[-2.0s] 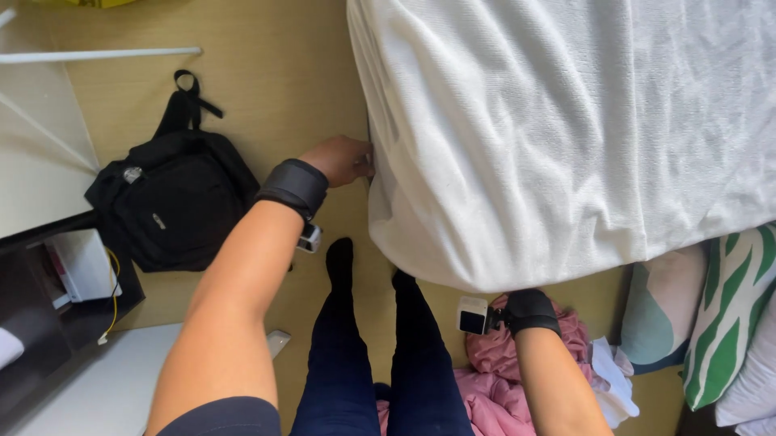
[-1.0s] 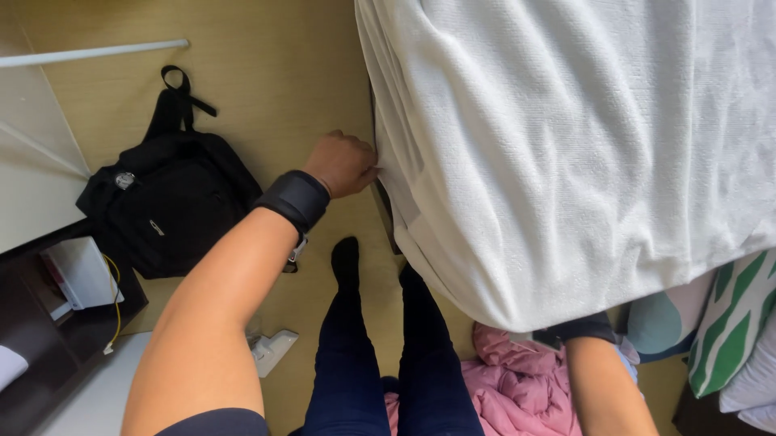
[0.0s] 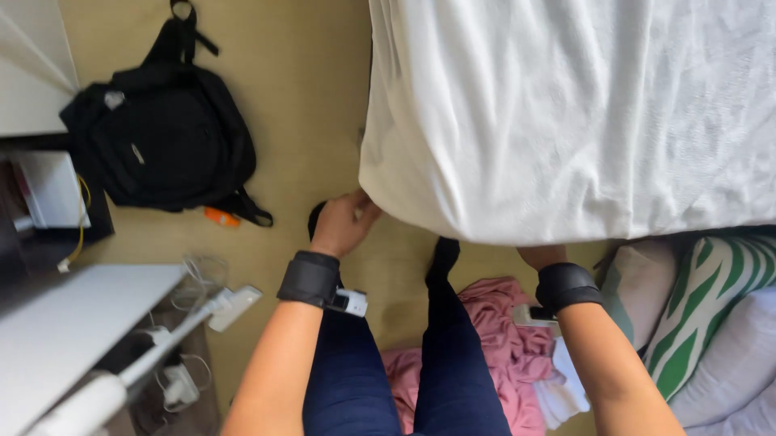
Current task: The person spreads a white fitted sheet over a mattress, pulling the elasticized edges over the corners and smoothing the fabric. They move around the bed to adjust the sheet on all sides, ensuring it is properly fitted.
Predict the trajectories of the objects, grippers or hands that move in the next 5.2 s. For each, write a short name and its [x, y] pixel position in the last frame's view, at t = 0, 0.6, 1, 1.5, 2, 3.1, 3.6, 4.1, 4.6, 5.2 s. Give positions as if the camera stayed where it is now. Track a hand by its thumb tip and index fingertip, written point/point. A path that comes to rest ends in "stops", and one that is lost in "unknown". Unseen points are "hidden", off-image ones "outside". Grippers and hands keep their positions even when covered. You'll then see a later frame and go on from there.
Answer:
white fitted sheet: [567, 119] [588, 131] [573, 129] [580, 117] [605, 92] [570, 104] [587, 96] [597, 86] outside outside
left hand: [385, 213]/[373, 210] [408, 229]/[406, 206] [402, 225]/[406, 215] [401, 220]/[399, 211] [397, 218]/[401, 211] [411, 203]/[408, 192] [411, 206]/[409, 192] [340, 263]/[336, 257] [330, 434]/[330, 418] outside/[117, 431]
right hand: [508, 221]/[515, 195] [514, 237]/[523, 226] [514, 238]/[517, 220] [540, 243]/[546, 223] [494, 290]/[480, 281] [539, 195]/[537, 202] [551, 217]/[545, 218] [565, 257]/[551, 249] [514, 350]/[511, 320] [538, 306]/[538, 263]

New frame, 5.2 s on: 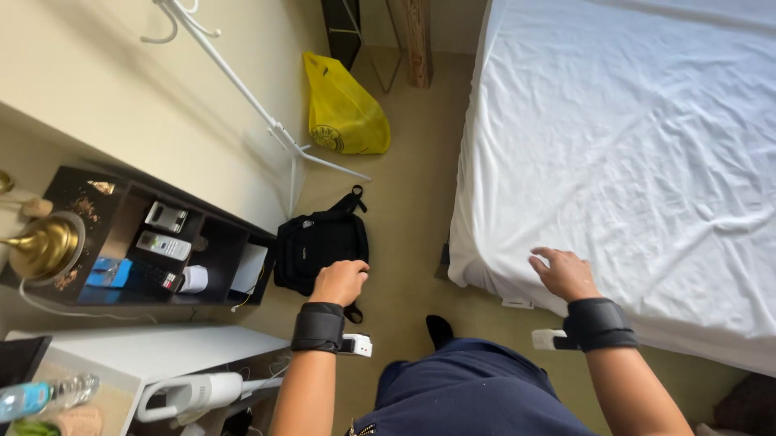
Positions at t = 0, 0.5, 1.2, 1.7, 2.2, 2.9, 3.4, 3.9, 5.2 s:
white fitted sheet: [624, 170] [624, 170] [624, 170] [624, 170] [624, 170] [619, 39] [608, 41] [621, 41] [627, 43]
left hand: [367, 272]/[367, 267] [352, 173]/[353, 172] [398, 28]/[397, 25] outside outside outside outside outside outside
right hand: [529, 258]/[532, 252] [414, 165]/[424, 153] [470, 80]/[490, 70] outside outside/[515, 3] [501, 2]/[503, 8] outside/[483, 1] [492, 0]/[503, 8] [506, 12]/[507, 16]

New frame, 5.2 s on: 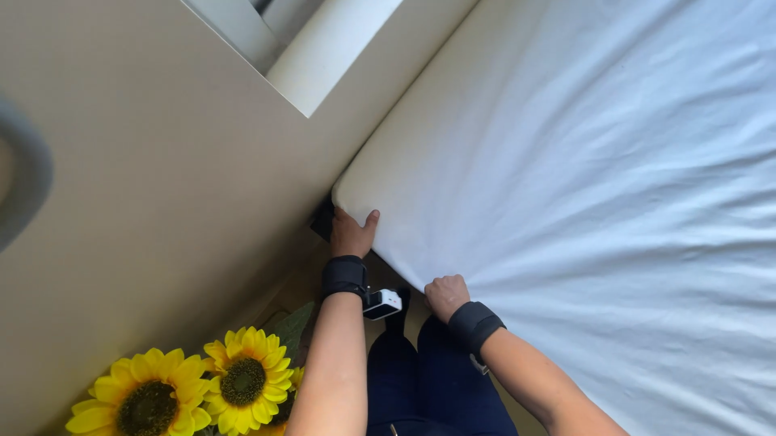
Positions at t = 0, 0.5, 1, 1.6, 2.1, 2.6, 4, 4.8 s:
white fitted sheet: [582, 194] [620, 214] [678, 241] stops
left hand: [377, 213]/[340, 210] [384, 237]/[354, 216] [500, 352]/[492, 333] [572, 417]/[562, 398] outside outside outside outside
right hand: [430, 298]/[439, 302] [445, 323]/[464, 315] [575, 370]/[578, 369] outside outside outside outside outside

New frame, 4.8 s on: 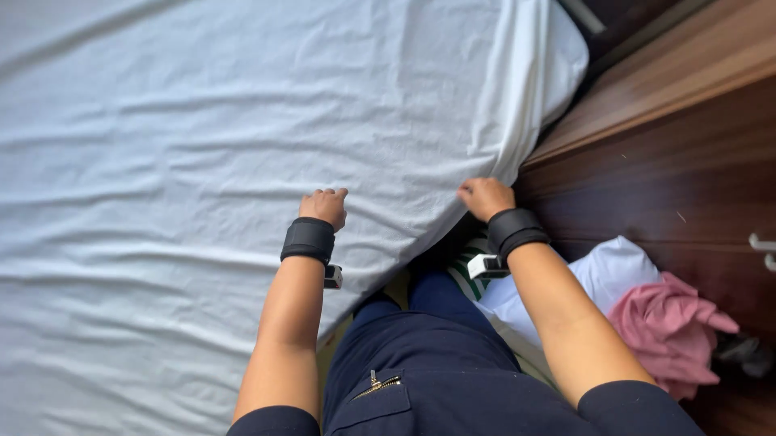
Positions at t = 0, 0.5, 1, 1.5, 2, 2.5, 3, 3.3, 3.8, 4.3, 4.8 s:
white fitted sheet: [249, 163] [249, 163] [354, 204] [355, 202] [374, 180] [359, 115] [391, 79] [385, 85] [386, 76] [386, 76] [395, 87]
left hand: [338, 211]/[344, 201] [376, 252]/[380, 254] [375, 237]/[368, 227] [326, 197]/[319, 177] [345, 186]/[336, 177] [428, 82]/[430, 83] [447, 58]/[444, 66] [435, 52]/[435, 50] [447, 54]/[442, 57] [432, 35]/[429, 30] outside
right hand: [458, 196]/[463, 193] [479, 176]/[476, 155] [471, 156]/[474, 153] [440, 79]/[445, 81] [543, 86]/[546, 86] [568, 84]/[578, 91] [613, 66]/[613, 72] [591, 88]/[599, 78] [579, 84]/[587, 65] [584, 81]/[587, 77] [578, 70]/[585, 67]

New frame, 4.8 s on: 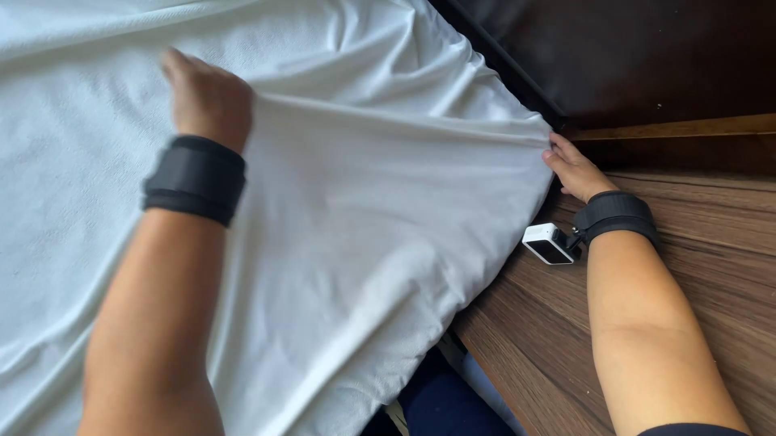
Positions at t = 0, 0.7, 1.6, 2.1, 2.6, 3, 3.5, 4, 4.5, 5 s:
white fitted sheet: [267, 194] [249, 228] [179, 433] outside outside outside outside outside stops
left hand: [227, 89]/[209, 92] [203, 245]/[200, 259] outside outside outside outside outside outside outside outside
right hand: [542, 158]/[554, 138] [571, 164]/[575, 161] [368, 342]/[382, 327] [391, 323]/[412, 307] [392, 335]/[399, 325] [406, 334]/[399, 325] [415, 318]/[419, 290] outside outside outside

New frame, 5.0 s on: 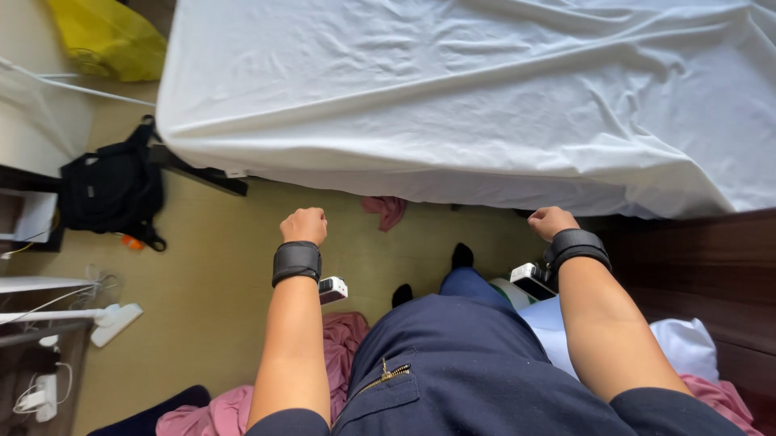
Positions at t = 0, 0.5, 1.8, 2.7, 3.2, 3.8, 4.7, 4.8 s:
white fitted sheet: [473, 97] [473, 97] [371, 144] [471, 39] stops
left hand: [322, 219]/[320, 220] [366, 207]/[364, 207] [279, 183]/[274, 187] [293, 210]/[285, 215] [345, 193]/[340, 193] [445, 124]/[440, 121] outside outside
right hand: [530, 220]/[531, 219] [539, 206]/[536, 207] [423, 186]/[426, 190] [434, 243]/[439, 247] [503, 252]/[500, 259] [606, 215]/[603, 222] [585, 100]/[584, 108] [585, 97]/[583, 106]

